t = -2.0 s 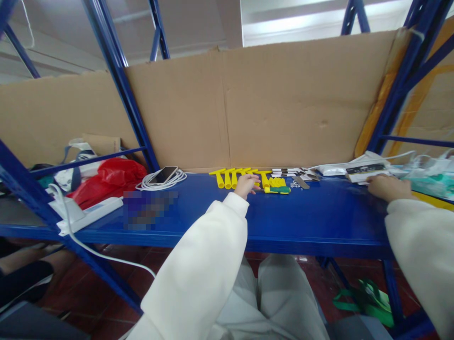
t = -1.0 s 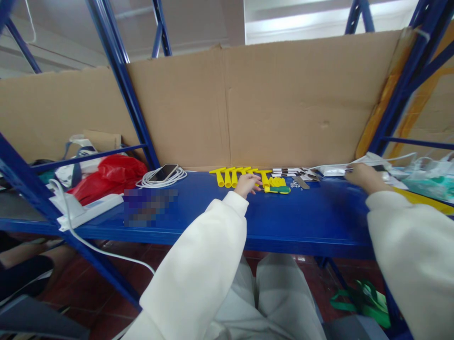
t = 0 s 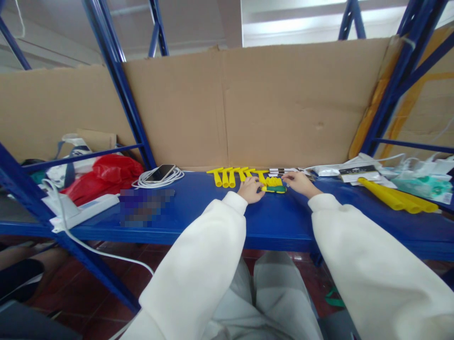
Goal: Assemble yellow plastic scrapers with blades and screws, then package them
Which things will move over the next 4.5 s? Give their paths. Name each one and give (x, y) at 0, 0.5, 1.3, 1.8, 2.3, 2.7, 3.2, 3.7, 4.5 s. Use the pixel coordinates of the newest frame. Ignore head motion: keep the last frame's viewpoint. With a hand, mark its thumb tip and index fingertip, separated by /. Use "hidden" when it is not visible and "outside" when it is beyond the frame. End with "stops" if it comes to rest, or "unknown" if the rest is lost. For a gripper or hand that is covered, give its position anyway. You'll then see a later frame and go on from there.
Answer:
yellow T-shaped scraper handle: (262, 178) (261, 178) (255, 169) (267, 171) (271, 170) (269, 172) (267, 178) (261, 179) (263, 183)
left hand: (263, 192)/(266, 187) (265, 190)/(266, 181) (254, 175)/(256, 168) (260, 176)/(262, 168) (261, 169)/(260, 165) (259, 171)/(252, 173) (260, 190)/(260, 180) (257, 187)/(262, 177) (257, 188)/(265, 179)
right hand: (285, 179)/(279, 180) (284, 179)/(279, 181) (284, 179)/(279, 180) (285, 177)/(285, 165) (292, 174)/(290, 169) (291, 175)/(287, 174) (285, 175)/(279, 170) (275, 182)/(267, 180) (295, 184)/(302, 187)

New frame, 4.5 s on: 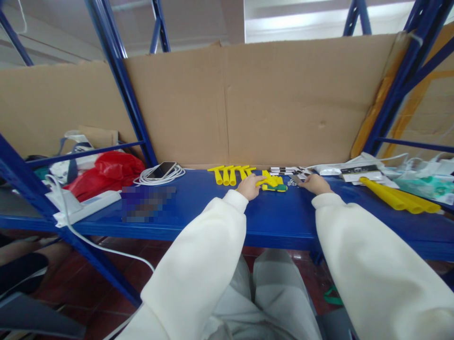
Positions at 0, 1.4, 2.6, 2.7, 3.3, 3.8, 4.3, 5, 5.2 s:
metal scraper blade: (298, 179) (267, 173) (274, 178) (275, 179) (279, 183) (281, 185) (275, 179) stops
left hand: (257, 186)/(265, 178) (258, 186)/(265, 178) (259, 186)/(270, 178) (259, 187)/(272, 178) (264, 187)/(275, 181) (267, 187)/(278, 184) (262, 185)/(273, 177) (259, 185)/(268, 177) (260, 185)/(268, 177)
right hand: (296, 182)/(302, 186) (274, 177)/(280, 180) (270, 184)/(280, 184) (270, 185)/(280, 185) (273, 178)/(278, 180) (273, 176)/(281, 181) (286, 171)/(288, 175) (278, 180)/(283, 182) (276, 183)/(283, 177)

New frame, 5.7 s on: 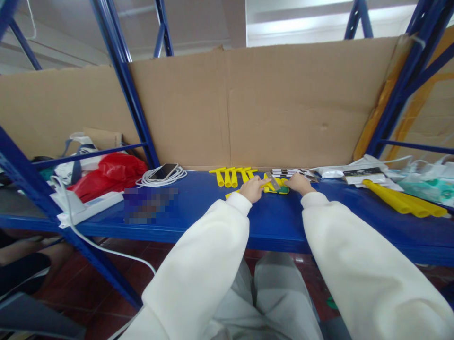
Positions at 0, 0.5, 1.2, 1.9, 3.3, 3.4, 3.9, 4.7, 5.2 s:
small yellow clamp plate: hidden (287, 168) (289, 172) (284, 168) (269, 180) (269, 180) (269, 180) stops
right hand: (284, 183)/(288, 182) (291, 167)/(288, 167) (282, 173)/(286, 171) (282, 166)/(284, 170) (266, 179)/(276, 182) (266, 179)/(277, 182) (265, 179)/(277, 181) (269, 177)/(276, 175) (268, 176)/(273, 179)

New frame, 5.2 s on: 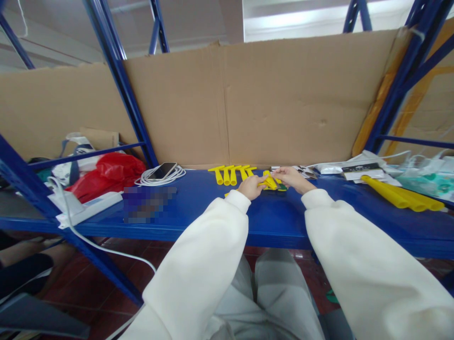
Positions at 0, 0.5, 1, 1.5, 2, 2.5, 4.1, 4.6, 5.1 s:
small yellow clamp plate: (270, 180) (270, 180) (269, 183) (271, 183) (271, 185) (272, 185) (272, 187) stops
left hand: (264, 185)/(267, 176) (264, 186)/(268, 178) (264, 188)/(270, 178) (265, 188)/(270, 179) (265, 189)/(270, 180) (265, 189)/(270, 180) (266, 192)/(271, 184) (268, 194)/(274, 189) (269, 193)/(273, 188)
right hand: (266, 173)/(272, 177) (268, 174)/(273, 176) (263, 179)/(276, 182) (296, 177)/(292, 177) (297, 180)/(295, 181) (297, 182)/(297, 180) unknown

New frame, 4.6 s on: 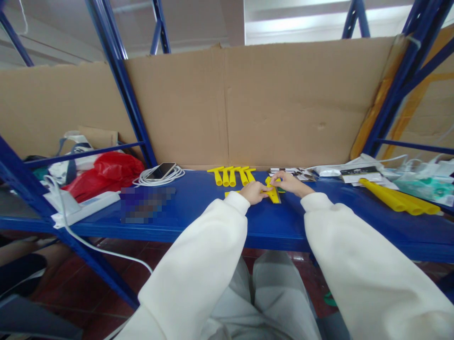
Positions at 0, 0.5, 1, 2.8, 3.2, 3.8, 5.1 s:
yellow T-shaped scraper handle: (268, 193) (268, 192) (265, 187) (247, 197) stops
small yellow clamp plate: (273, 192) (273, 191) (271, 182) (256, 175) stops
left hand: (267, 196)/(273, 191) (267, 195)/(272, 189) (265, 187)/(271, 181) (261, 183)/(259, 180) (261, 183)/(259, 180) (263, 182)/(259, 180) (262, 184)/(261, 183)
right hand: (271, 183)/(272, 185) (271, 182)/(271, 182) (272, 173)/(275, 168) (294, 185)/(291, 186) (293, 185)/(290, 186) (294, 185)/(292, 187) (263, 179)/(265, 177)

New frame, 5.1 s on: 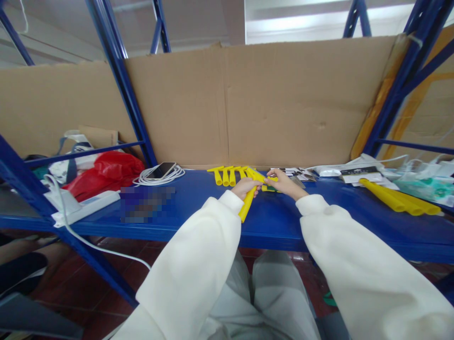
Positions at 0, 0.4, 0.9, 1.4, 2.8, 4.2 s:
green and yellow screwdriver: (271, 189) (271, 189) (271, 189) (271, 189) (282, 166) (279, 164)
right hand: (263, 179)/(265, 177) (264, 177)/(264, 175) (265, 178)/(266, 176) (267, 176)/(271, 178) (285, 155)/(289, 161) (287, 154)/(285, 160)

